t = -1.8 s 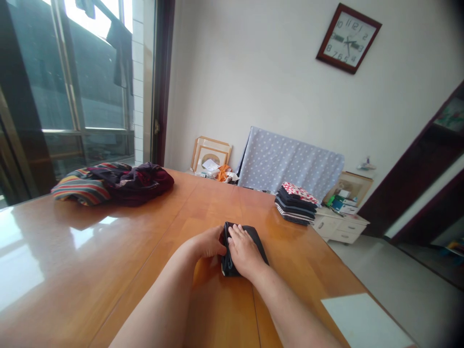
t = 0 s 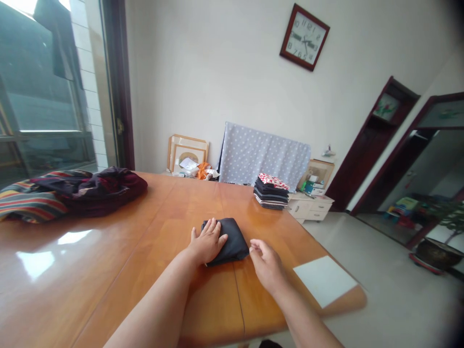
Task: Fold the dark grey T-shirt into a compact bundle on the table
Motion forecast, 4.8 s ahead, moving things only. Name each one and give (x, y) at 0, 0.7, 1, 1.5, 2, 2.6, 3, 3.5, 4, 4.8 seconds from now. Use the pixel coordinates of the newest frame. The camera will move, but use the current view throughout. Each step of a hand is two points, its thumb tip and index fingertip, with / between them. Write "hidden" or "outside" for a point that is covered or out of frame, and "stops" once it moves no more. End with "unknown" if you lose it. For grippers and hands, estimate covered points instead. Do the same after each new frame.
left hand: (227, 235)/(221, 224) (233, 254)/(221, 224) (233, 258)/(221, 225) (234, 259)/(220, 225) (208, 234)/(211, 235) (198, 229)/(200, 230) (207, 227)/(208, 225) (213, 245)/(212, 235) (204, 236)/(208, 231) (191, 224)/(194, 225)
right hand: (253, 249)/(250, 242) (226, 232)/(228, 221) (226, 233)/(228, 221) (221, 225)/(223, 217) (221, 228)/(223, 219) (203, 239)/(208, 226) (234, 219)/(231, 216) (245, 238)/(243, 241) (212, 239)/(215, 226) (198, 244)/(203, 229)

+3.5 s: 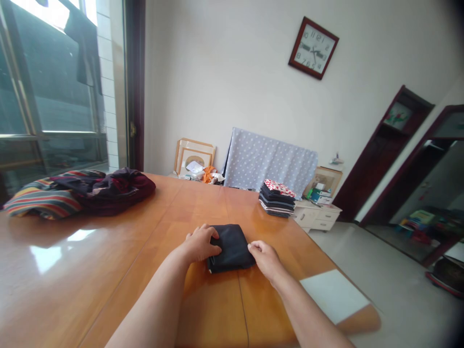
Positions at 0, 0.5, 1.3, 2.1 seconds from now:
left hand: (218, 251)/(218, 240) (210, 241)/(214, 236) (197, 227)/(200, 229) (214, 235)/(207, 231)
right hand: (251, 245)/(249, 248) (218, 244)/(221, 231) (204, 249)/(208, 234) (249, 239)/(248, 239)

